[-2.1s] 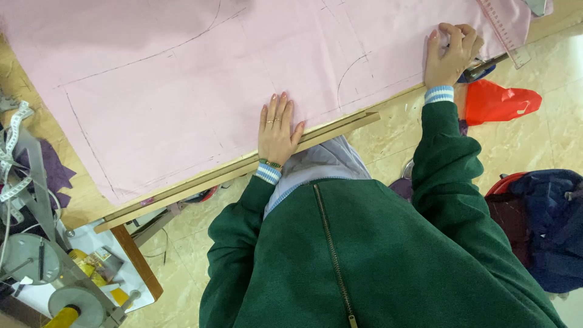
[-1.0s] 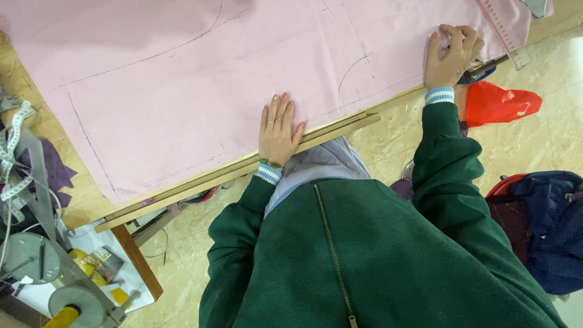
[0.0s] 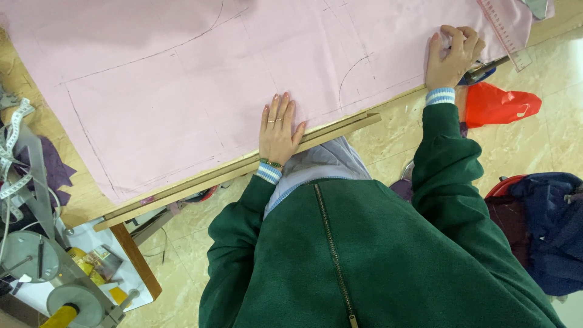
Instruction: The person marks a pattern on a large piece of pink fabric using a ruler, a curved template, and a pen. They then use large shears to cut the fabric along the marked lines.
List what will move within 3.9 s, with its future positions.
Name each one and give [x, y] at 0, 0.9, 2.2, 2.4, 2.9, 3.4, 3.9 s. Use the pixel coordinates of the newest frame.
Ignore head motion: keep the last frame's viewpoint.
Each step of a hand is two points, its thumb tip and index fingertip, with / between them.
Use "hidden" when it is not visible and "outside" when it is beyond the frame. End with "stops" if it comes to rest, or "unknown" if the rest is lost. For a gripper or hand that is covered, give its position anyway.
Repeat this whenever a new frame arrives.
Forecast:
clear ruler with red markings: [499, 26] [499, 26] outside outside [342, 35] [136, 38] [317, 136]
black pen: hidden hidden outside [503, 15] [432, 112] hidden hidden
left hand: [306, 121]/[293, 100] [305, 120]/[294, 100] [316, 121]/[307, 106] [325, 120]/[317, 103] [362, 112]/[356, 82] [186, 95]/[205, 91] [338, 144]/[321, 135]
right hand: [438, 34]/[442, 29] [440, 32]/[443, 27] outside [491, 8]/[489, 17] [410, 106]/[413, 103] [399, 115]/[398, 101] [344, 147]/[347, 126]

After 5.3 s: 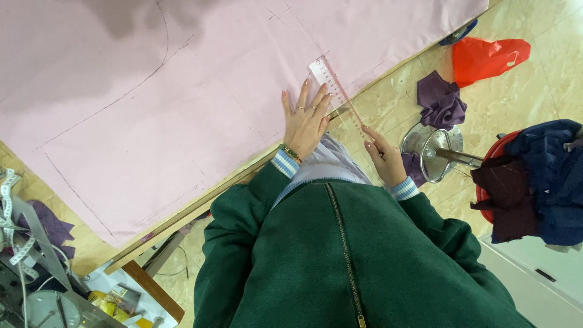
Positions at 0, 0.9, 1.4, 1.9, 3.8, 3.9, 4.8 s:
clear ruler with red markings: [351, 120] [354, 125] [354, 126] [355, 124] hidden hidden [224, 159]
black pen: hidden hidden [348, 48] [336, 44] [372, 131] [369, 131] hidden
left hand: [329, 114]/[332, 94] [340, 110]/[333, 92] [341, 105]/[329, 79] [341, 103]/[328, 76] unknown
right hand: [367, 143]/[363, 128] [383, 125]/[378, 113] [340, 45]/[339, 47] [326, 40]/[328, 48] [362, 126]/[352, 122] [358, 127]/[349, 123] [336, 134]/[329, 132]

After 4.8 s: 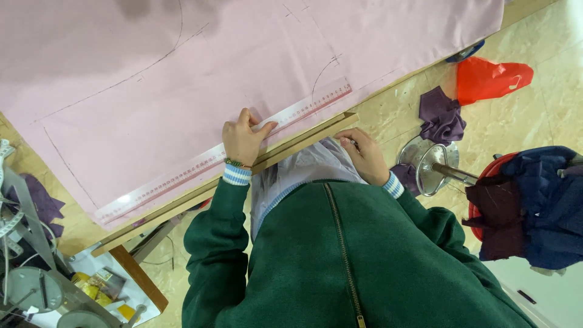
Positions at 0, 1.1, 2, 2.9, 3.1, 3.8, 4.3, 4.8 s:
clear ruler with red markings: [226, 151] [223, 156] [223, 144] [192, 129] stops
metal curved template: hidden hidden hidden outside outside [399, 31] [362, 64] [360, 63]
black pen: hidden [335, 113] [404, 94] outside outside outside [420, 22] [414, 21]
left hand: [277, 124]/[254, 125] [277, 125]/[254, 124] [266, 118]/[244, 118] [223, 93]/[215, 96] [256, 103]/[247, 102] [381, 148]/[382, 135] [366, 143]/[358, 105] [364, 143]/[356, 104]
right hand: [342, 137]/[335, 135] [329, 108]/[330, 111] [398, 86]/[385, 83] outside outside outside/[459, 1] [388, 27]/[406, 27] [386, 29]/[399, 24]

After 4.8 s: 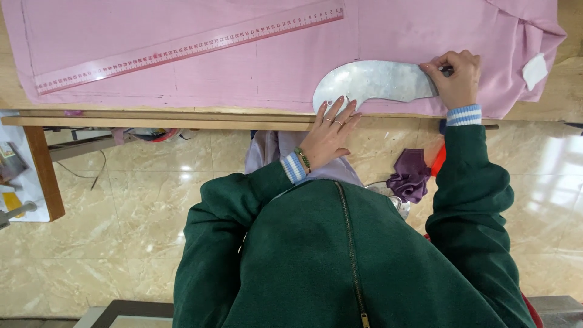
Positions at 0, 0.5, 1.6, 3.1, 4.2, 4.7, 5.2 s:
metal curved template: [383, 80] [383, 78] [390, 76] [394, 74] [394, 75] [387, 75] [378, 75]
black pen: [446, 69] [444, 65] [324, 83] [345, 59] [351, 57] [325, 92] [401, 58]
left hand: [347, 155]/[360, 114] [348, 153]/[360, 112] [352, 146]/[349, 103] [350, 147]/[349, 98] [349, 149]/[349, 97] [350, 147]/[348, 105] [347, 150]/[349, 96]
right hand: [420, 63]/[433, 65] [420, 59]/[434, 61] [315, 79]/[319, 85] [329, 57]/[338, 67] [335, 54]/[345, 63] [308, 95]/[320, 98] [389, 59]/[391, 54]

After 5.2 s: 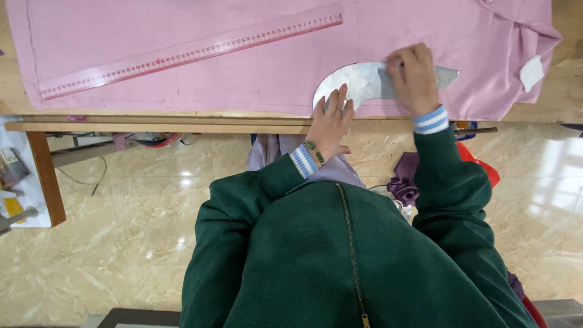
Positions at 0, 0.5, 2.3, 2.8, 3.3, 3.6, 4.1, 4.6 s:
clear ruler with red markings: [194, 52] [194, 52] [194, 52] [194, 52] [210, 53] [214, 53] outside [122, 25]
metal curved template: [379, 81] [383, 79] hidden [516, 96] stops
black pen: [400, 64] [421, 63] hidden [331, 101] [265, 125] [270, 137] [245, 100] [218, 32]
left hand: [348, 154]/[350, 101] [350, 151]/[351, 102] [311, 133]/[284, 93] [265, 130]/[235, 93] [191, 77]/[170, 58] [188, 74]/[167, 55] [86, 23]/[66, 12] [169, 33]/[167, 32]
right hand: [389, 65]/[390, 61] [378, 89]/[397, 61] unknown

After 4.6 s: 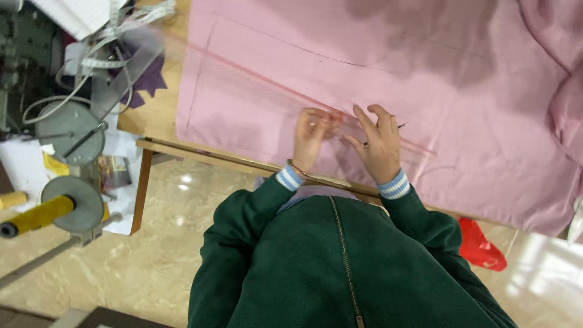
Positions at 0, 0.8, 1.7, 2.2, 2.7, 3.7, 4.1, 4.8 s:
clear ruler with red markings: [291, 98] [348, 94] [342, 71] stops
black pen: [384, 134] [418, 118] [410, 95] [381, 71] [313, 35] [311, 37] [311, 36] [353, 57]
left hand: [329, 115]/[326, 113] [307, 87]/[309, 85] [284, 68]/[255, 41] [284, 65]/[260, 42] [318, 91]/[302, 59] [322, 101]/[303, 63] stops
right hand: [344, 132]/[356, 107] [381, 119]/[389, 96] [372, 96]/[382, 75] [398, 56]/[381, 50] [304, 31]/[312, 35] [302, 32]/[309, 38] [301, 31]/[309, 38] [348, 59]/[348, 56]

